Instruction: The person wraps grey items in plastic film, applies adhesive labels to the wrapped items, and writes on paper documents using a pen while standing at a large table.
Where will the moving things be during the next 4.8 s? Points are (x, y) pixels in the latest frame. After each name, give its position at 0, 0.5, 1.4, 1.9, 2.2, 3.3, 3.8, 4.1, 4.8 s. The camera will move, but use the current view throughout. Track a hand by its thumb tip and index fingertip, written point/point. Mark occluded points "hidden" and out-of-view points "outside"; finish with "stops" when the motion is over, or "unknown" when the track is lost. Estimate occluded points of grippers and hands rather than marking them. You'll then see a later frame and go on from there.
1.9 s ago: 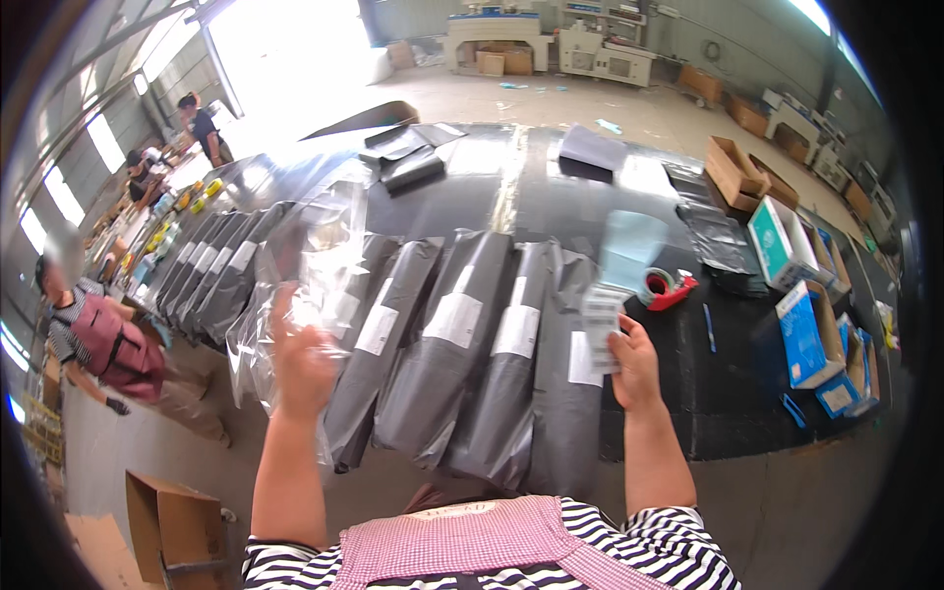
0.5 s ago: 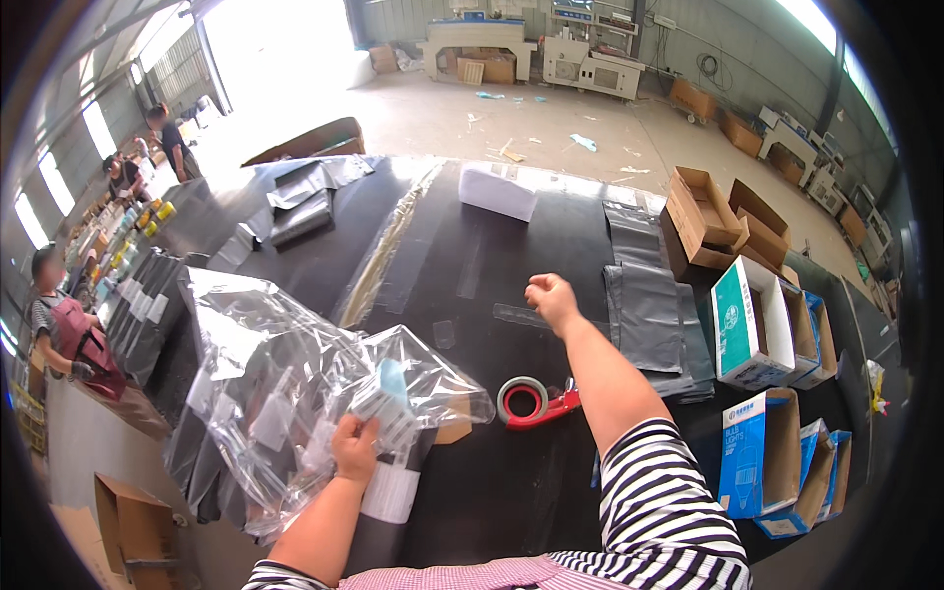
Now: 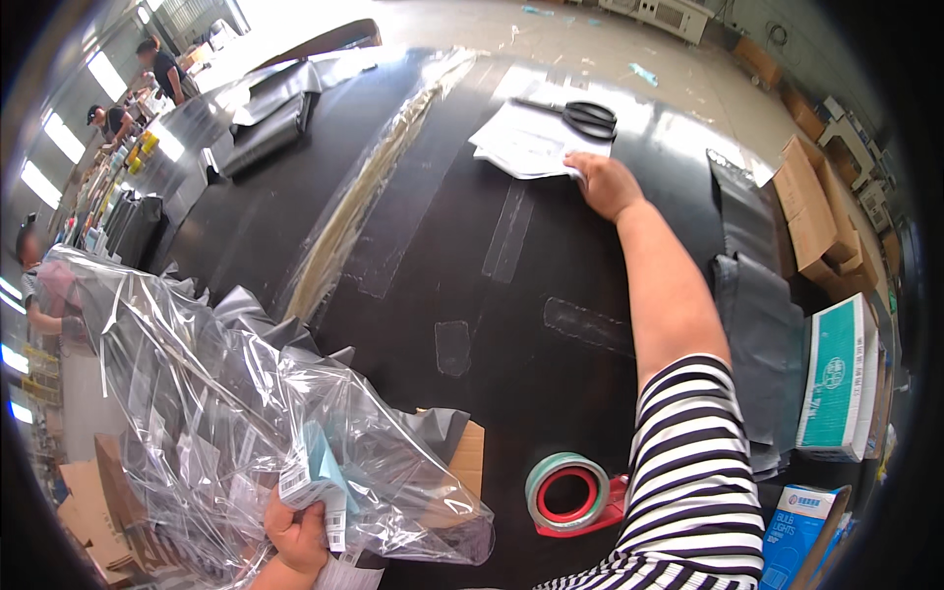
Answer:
large clear plastic bag: (243, 420) (260, 428) (260, 411) (238, 409) (239, 399) (246, 449) (248, 440) (248, 433) (274, 421)
strip of barcode labels: (317, 476) (324, 471) (320, 466) (303, 447) (311, 444) (364, 486) (365, 486) (365, 484) (342, 492)
stack of printed papers: (538, 140) (526, 238) (552, 330) stops
black scissors: (575, 115) (589, 254) (521, 377) (531, 380) stops
blue pen: (646, 550) (646, 550) (646, 550) (646, 550) (643, 543) (739, 474) (734, 474) (734, 470) (763, 393)
left hand: (317, 500)/(311, 482) (322, 498)/(316, 479) (318, 489)/(314, 471) (304, 475)/(303, 459) (312, 470)/(310, 457) (338, 495)/(349, 479) (339, 495)/(348, 480) (339, 493)/(348, 478) (312, 500)/(321, 473)
right hand: (587, 169)/(575, 153) (473, 262)/(482, 249) (580, 327)/(593, 276) (706, 504)/(700, 502) (660, 537)/(658, 531) (724, 439)/(723, 424) (719, 440)/(718, 423) (719, 437)/(717, 422) (765, 377)/(750, 342)

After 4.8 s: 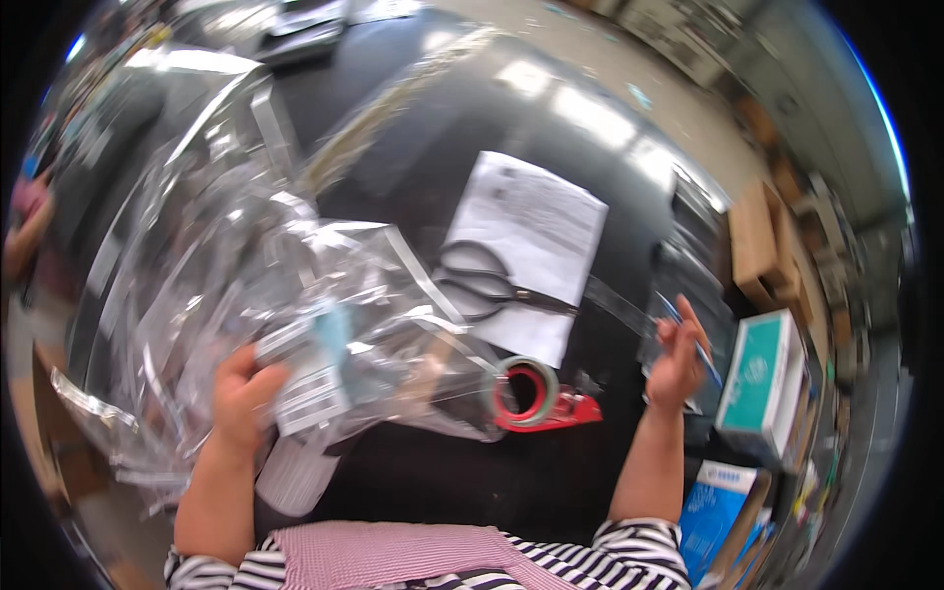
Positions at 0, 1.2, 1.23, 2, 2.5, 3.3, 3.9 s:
large clear plastic bag: (251, 295) (87, 269) (87, 268) (91, 258) (115, 249) (118, 243) (176, 212)
strip of barcode labels: (310, 369) (90, 286) (90, 286) (96, 284) (121, 275) (129, 269) hidden
stack of printed papers: (519, 254) (519, 254) (519, 254) (519, 254) (523, 249) (556, 129) (529, 113)
black scissors: (494, 288) (494, 288) (494, 288) (494, 288) (493, 284) (524, 107) (492, 97)
blue pen: (690, 339) (626, 237) (626, 237) (632, 249) (540, 287) (573, 141) (516, 463)
left hand: (280, 372)/(292, 349) (92, 316)/(103, 304) (92, 315)/(103, 304) (94, 315)/(105, 305) (116, 303)/(119, 290) (111, 310)/(121, 299) (174, 247)/(173, 236)
right hand: (692, 327)/(681, 301) (601, 227)/(601, 224) (600, 226)/(601, 225) (607, 235)/(609, 240) (517, 315)/(516, 264) (548, 145)/(568, 129) (544, 460)/(566, 422)

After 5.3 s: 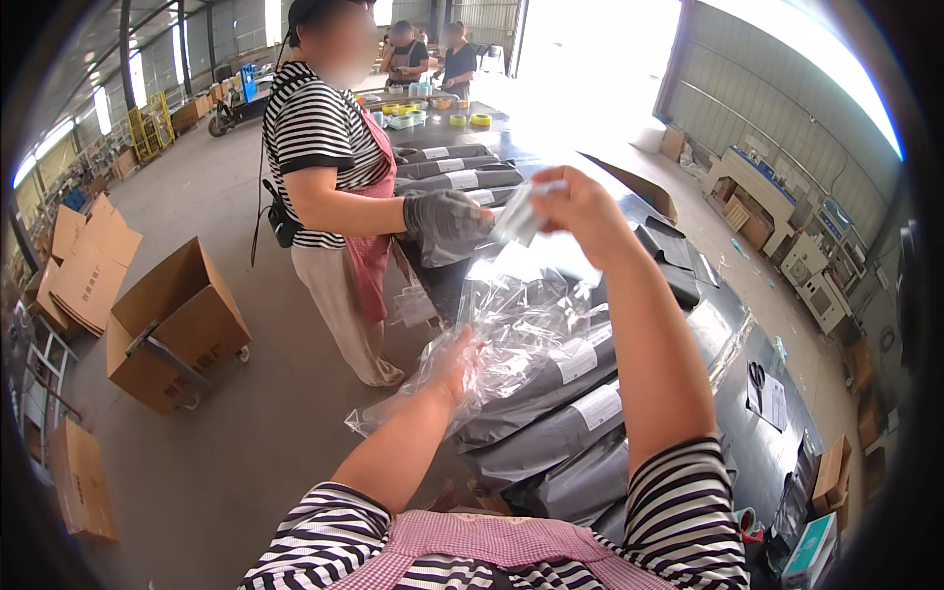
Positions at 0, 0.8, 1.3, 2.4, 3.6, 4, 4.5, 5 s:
large clear plastic bag: (494, 332) (515, 336) (558, 370) (568, 419) (573, 419) (544, 368) (645, 301) (616, 340)
grey labelled package: (532, 385) (532, 385) (532, 385) (532, 385) (532, 385) (532, 385) (532, 385) (568, 422)
grey labelled package: (583, 484) (583, 484) (583, 484) (583, 484) (583, 484) (583, 484) (583, 484) (675, 541)
left hand: (461, 328)/(480, 341) (496, 320)/(516, 342) (539, 383)/(544, 368) (462, 349)/(483, 330) (471, 341)/(475, 339) (587, 186)/(594, 195) (558, 337)/(582, 331) (550, 397)/(571, 386)
right hand: (529, 210)/(531, 191) (531, 200)/(536, 189) (581, 412)/(586, 402) (635, 514)/(628, 511) (634, 524)/(641, 521) (545, 427)/(604, 389) (634, 514)/(667, 502) (625, 568)/(679, 566)

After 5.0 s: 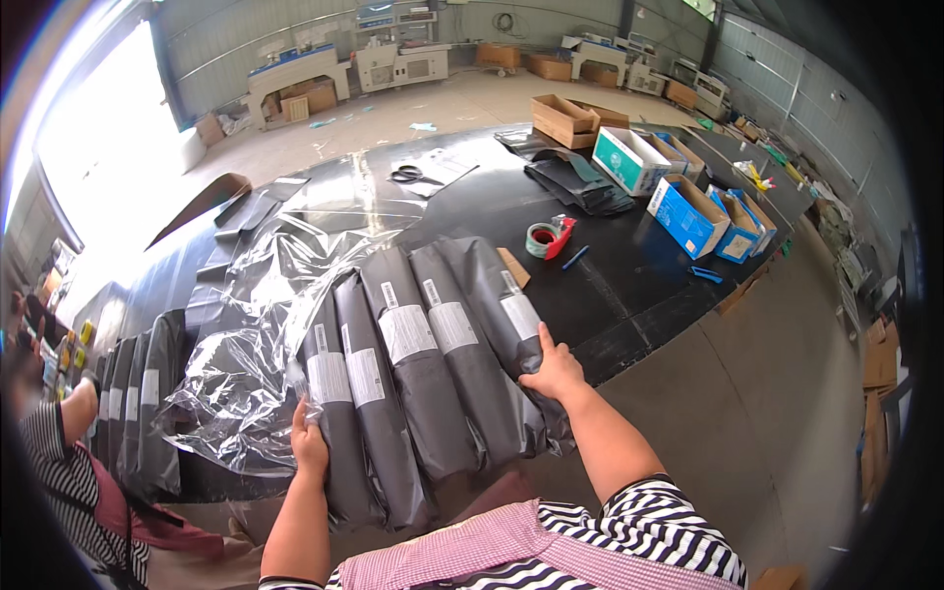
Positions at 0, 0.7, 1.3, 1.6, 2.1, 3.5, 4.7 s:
large clear plastic bag: (273, 332) (273, 332) (352, 298) (394, 320) (346, 328) (339, 357) (330, 320)
grey labelled package: (336, 413) (451, 339) (455, 315) (455, 315) (455, 315) (525, 385) (372, 499)
grey labelled package: (376, 401) (481, 325) (497, 301) stops
grey labelled package: (420, 369) (528, 282) (532, 271) stops
grey labelled package: (469, 354) (560, 275) (564, 261) stops
grey labelled package: (510, 327) (584, 252) (599, 259) stops
left hand: (310, 420)/(305, 395) (426, 340)/(418, 317) (447, 400)/(432, 375) (325, 343)/(296, 306) (258, 471)/(245, 461) (255, 483)/(252, 483) (315, 450)/(321, 438)
right hand: (523, 382)/(546, 322) (590, 295)/(596, 252) (445, 347)/(438, 344) (480, 370)/(469, 365) (457, 329)/(458, 324) (565, 483)/(563, 416) (475, 560)/(451, 493)

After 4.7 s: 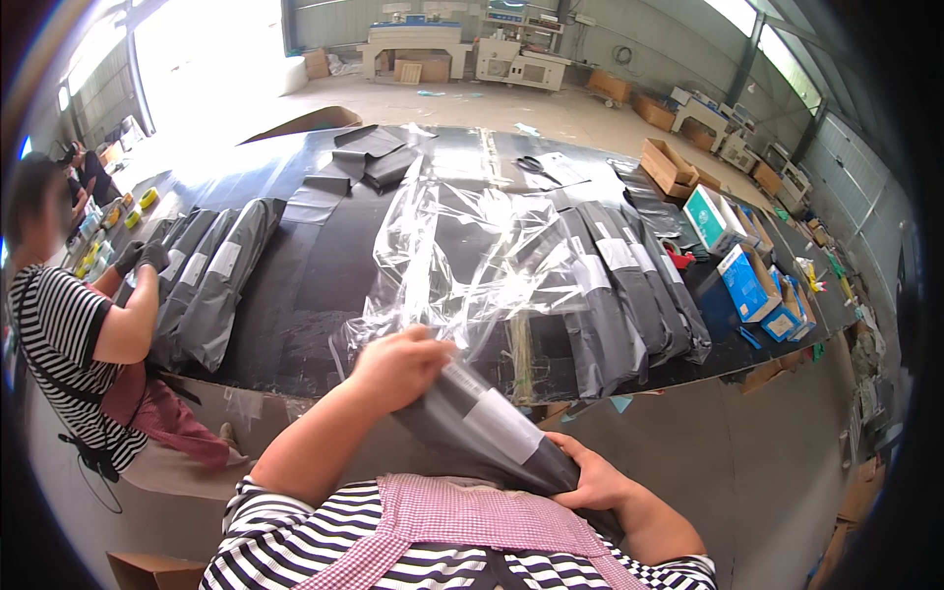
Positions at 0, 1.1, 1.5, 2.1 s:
large clear plastic bag: (465, 258) (476, 255) (497, 273) (492, 278)
grey labelled package: (479, 420) (505, 394) (542, 368) (522, 329)
left hand: (442, 360)/(449, 352) (371, 311)/(378, 287) (389, 366)/(415, 321) (430, 434)/(445, 423)
right hand: (549, 501)/(542, 435) (559, 475)/(549, 423) (572, 443)/(570, 400) (513, 342)/(522, 305)

